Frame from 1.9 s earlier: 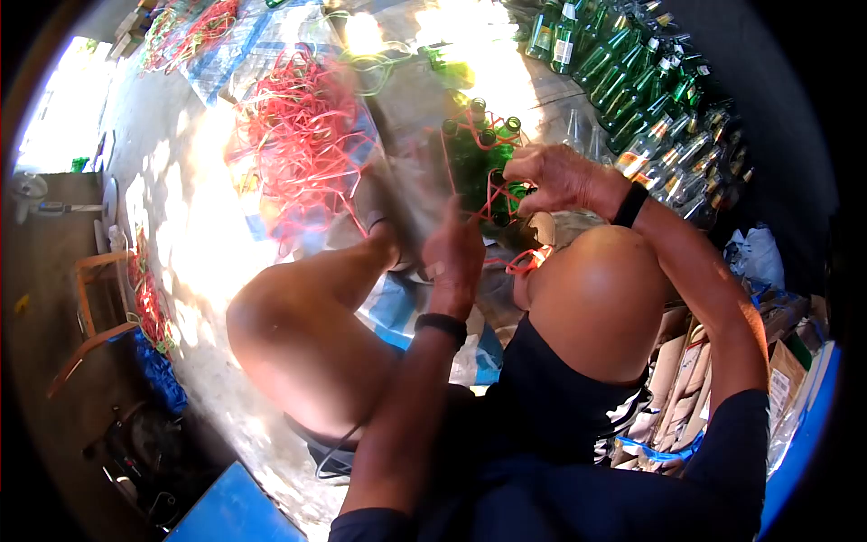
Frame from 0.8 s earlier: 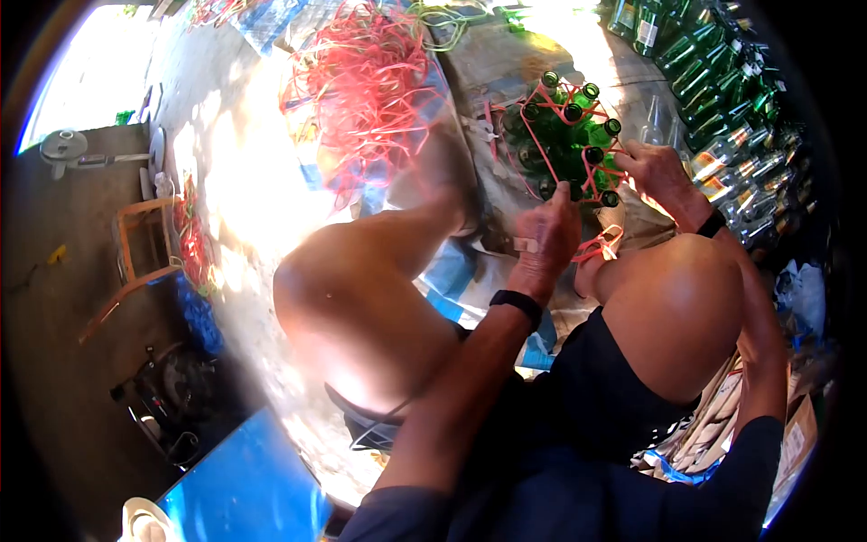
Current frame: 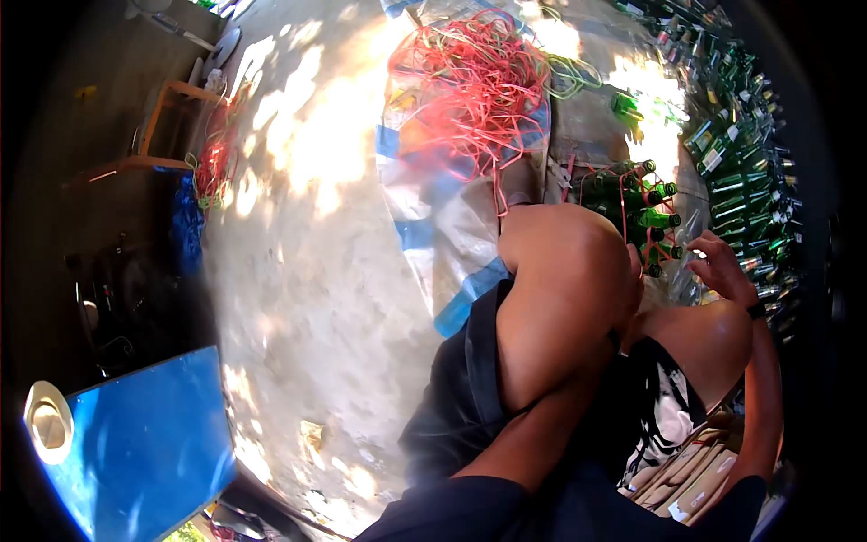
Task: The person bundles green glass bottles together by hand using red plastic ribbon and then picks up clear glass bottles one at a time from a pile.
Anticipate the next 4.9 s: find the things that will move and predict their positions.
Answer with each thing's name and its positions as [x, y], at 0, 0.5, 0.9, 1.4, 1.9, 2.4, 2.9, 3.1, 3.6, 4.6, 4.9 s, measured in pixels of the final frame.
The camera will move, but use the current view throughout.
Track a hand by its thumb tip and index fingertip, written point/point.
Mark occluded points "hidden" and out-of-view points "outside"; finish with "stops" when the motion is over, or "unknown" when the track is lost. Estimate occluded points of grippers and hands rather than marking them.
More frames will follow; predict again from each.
red plastic ribbon: [625, 224] [623, 202] [622, 203] [625, 230] [625, 229] [625, 228] [624, 230] [625, 227] [624, 225] [636, 263] [638, 268]
right hand: [693, 265]/[693, 247] [706, 262]/[709, 253] [702, 260]/[706, 249] [672, 260]/[671, 238] [775, 239]/[761, 221] [753, 337]/[747, 284] unknown

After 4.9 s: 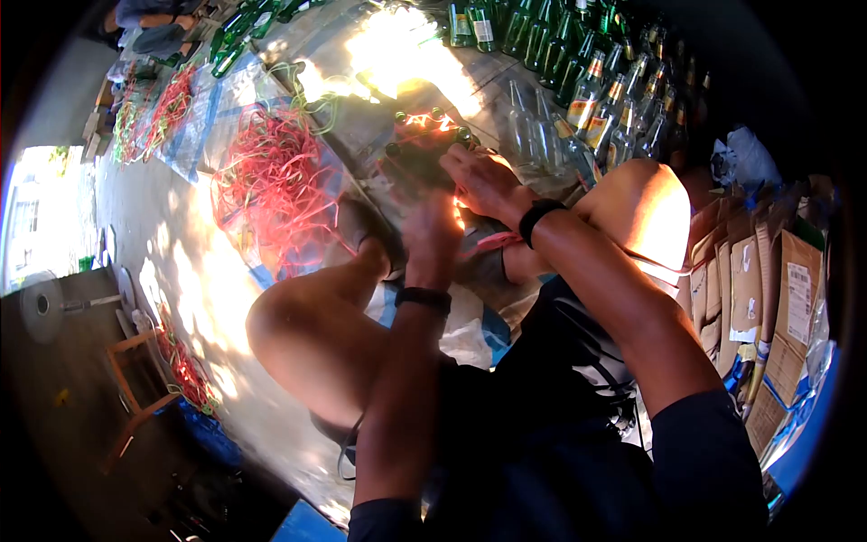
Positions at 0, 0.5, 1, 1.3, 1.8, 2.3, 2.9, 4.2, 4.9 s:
bundle of green glass bottles: [427, 152] [429, 146] [426, 145] [424, 149] [426, 151] [425, 153] [427, 154] [444, 153] [438, 148]
red plastic ribbon: [457, 210] [450, 197] [444, 190] [442, 190] [445, 199] [444, 198] [450, 194] [423, 183] [427, 185]
left hand: [451, 201]/[449, 197] [449, 177]/[451, 178] [440, 175]/[439, 176] [433, 176]/[434, 176] [425, 192]/[423, 191] [426, 201]/[424, 205] [423, 204]/[424, 204] [423, 191]/[422, 197] [425, 186]/[424, 193]
right hand: [456, 179]/[448, 162] [452, 172]/[449, 169] [453, 175]/[453, 169] [456, 174]/[454, 166] [458, 175]/[450, 165] [458, 181]/[446, 161] [460, 185]/[442, 159] [451, 184]/[431, 184] [444, 174]/[438, 176]

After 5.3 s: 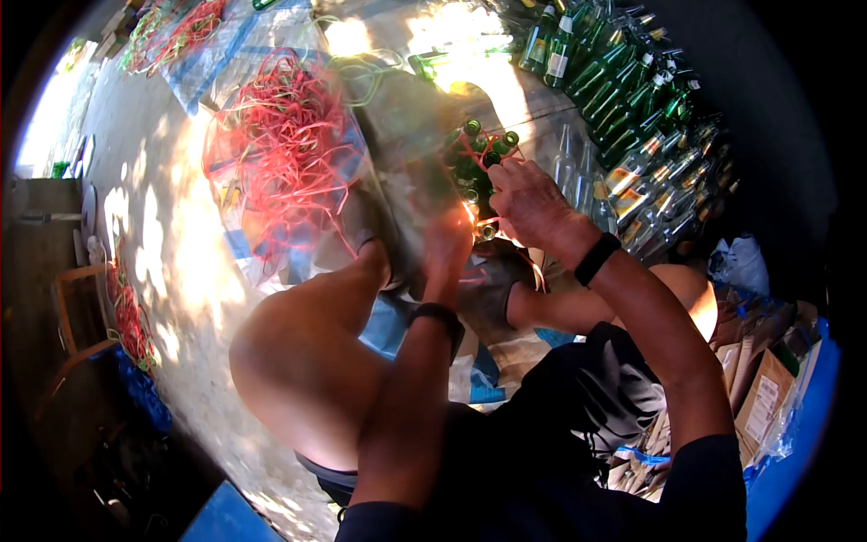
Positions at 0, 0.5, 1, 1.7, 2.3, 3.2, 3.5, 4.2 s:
bundle of green glass bottles: [477, 173] [483, 179] [487, 181] [489, 179] [492, 177] [491, 199] stops
red plastic ribbon: [470, 210] [484, 219] [491, 215] [498, 214] [492, 225] [505, 233] [506, 239] [498, 244]
left hand: [464, 207]/[460, 219] [466, 215]/[465, 218] [467, 217]/[466, 225] [447, 222]/[442, 216] [470, 210]/[467, 182] [495, 233]/[485, 219] [498, 236]/[487, 226] [489, 246]/[483, 234]
right hand: [504, 212]/[508, 204] [522, 200]/[530, 198] [527, 190]/[531, 187] [520, 184]/[521, 187] [513, 247]/[523, 234] [558, 222]/[548, 218] [559, 217]/[546, 210] [523, 221]/[522, 212]

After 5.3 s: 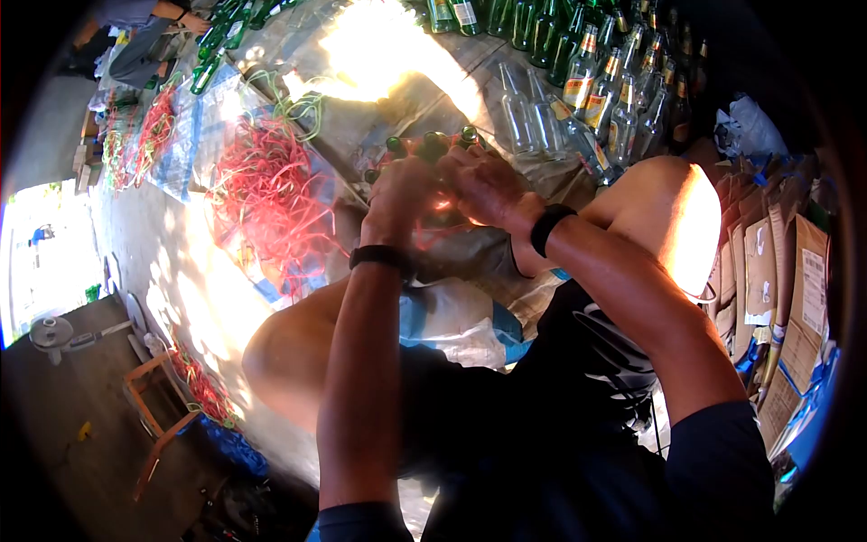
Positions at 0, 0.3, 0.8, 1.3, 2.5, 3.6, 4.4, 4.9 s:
bundle of green glass bottles: [425, 163] [421, 167] [421, 175] [419, 180] [425, 167] [423, 178] [417, 183] [417, 175]
red plastic ribbon: [442, 205] [443, 204] [448, 210] [446, 212] [440, 200] [432, 212] [416, 218] [420, 215]
left hand: [438, 185]/[431, 184] [437, 188]/[432, 189] [435, 212]/[434, 221] [435, 219]/[438, 224] [432, 189]/[436, 188] [418, 209]/[415, 212] [416, 224]/[419, 228] [416, 217]/[420, 222]
right hand: [450, 179]/[446, 167] [458, 185]/[447, 162] [467, 207]/[447, 166] [468, 213]/[446, 170] [459, 193]/[448, 179] [445, 194]/[447, 174] [450, 194]/[439, 176] [432, 205]/[422, 210]

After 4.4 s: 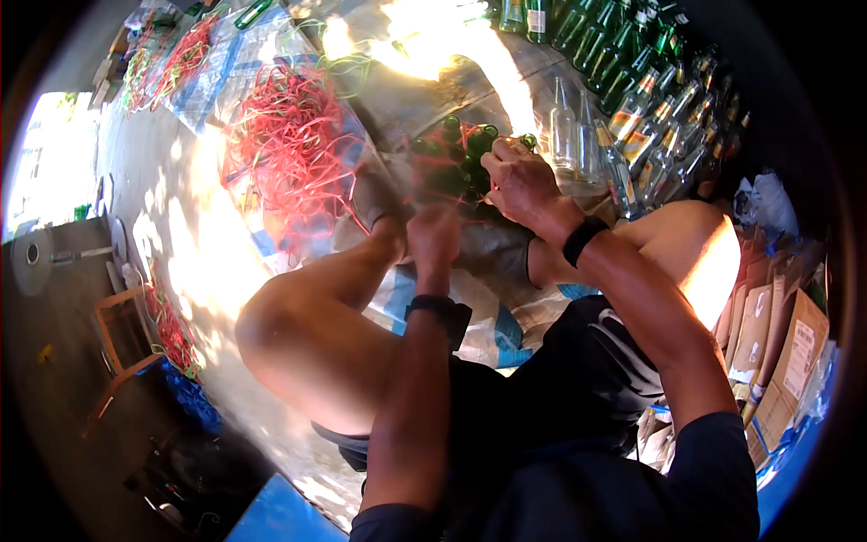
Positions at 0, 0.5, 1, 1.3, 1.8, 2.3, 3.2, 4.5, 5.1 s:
red plastic ribbon: [454, 201] [456, 199] [453, 196] [447, 196] [448, 189] [462, 184] [463, 167] [454, 180] [448, 192]
left hand: [450, 207]/[450, 212] [450, 200]/[451, 206] [449, 191]/[446, 206] [446, 193]/[444, 201] [450, 187]/[452, 188] [456, 189]/[455, 188] [457, 188]/[458, 189] [449, 197]/[455, 206] [442, 197]/[443, 207]
right hand: [495, 185]/[490, 164] [474, 191]/[463, 194] [476, 192]/[453, 194] [476, 191]/[457, 193] [469, 179]/[464, 179] [475, 163]/[477, 167] [463, 128]/[461, 127] [445, 155]/[444, 146] [464, 182]/[455, 138]

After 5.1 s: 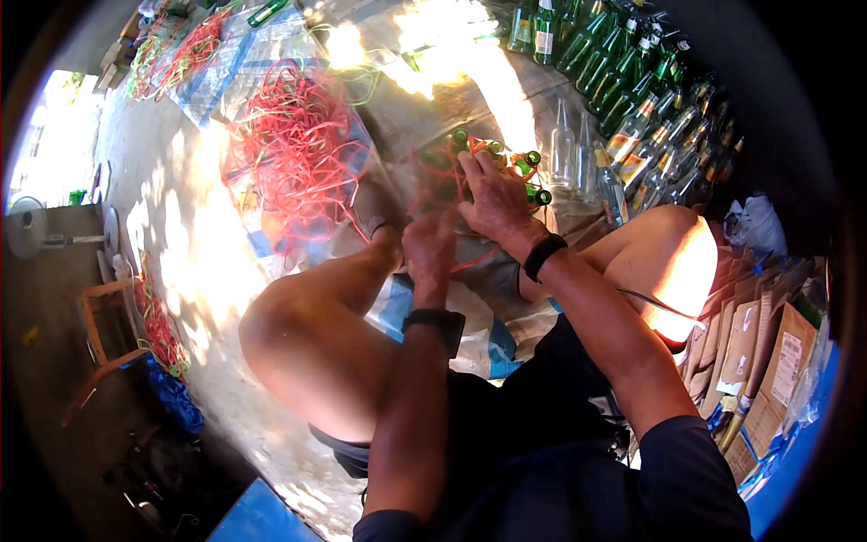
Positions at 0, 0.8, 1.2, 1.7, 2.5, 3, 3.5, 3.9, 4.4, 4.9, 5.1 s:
red plastic ribbon: [454, 203] [462, 220] [467, 205] [452, 218] [462, 213] [462, 234] [483, 272] [477, 223] [472, 210] [482, 213] [479, 211]
left hand: [447, 208]/[447, 218] [447, 207]/[444, 213] [457, 206]/[445, 186] [451, 206]/[442, 184] [469, 227]/[445, 224] [476, 246]/[460, 250] [489, 298]/[495, 292] [469, 233]/[469, 212] [466, 218]/[464, 224] stops
right hand: [470, 194]/[465, 151] [508, 212]/[513, 179] [516, 219]/[517, 184] [520, 207]/[510, 192] [534, 205]/[527, 193] [458, 227]/[457, 249] [468, 238]/[470, 243] [477, 223]/[475, 226] [475, 206]/[485, 211] [492, 206]/[504, 220] [488, 207]/[494, 222]

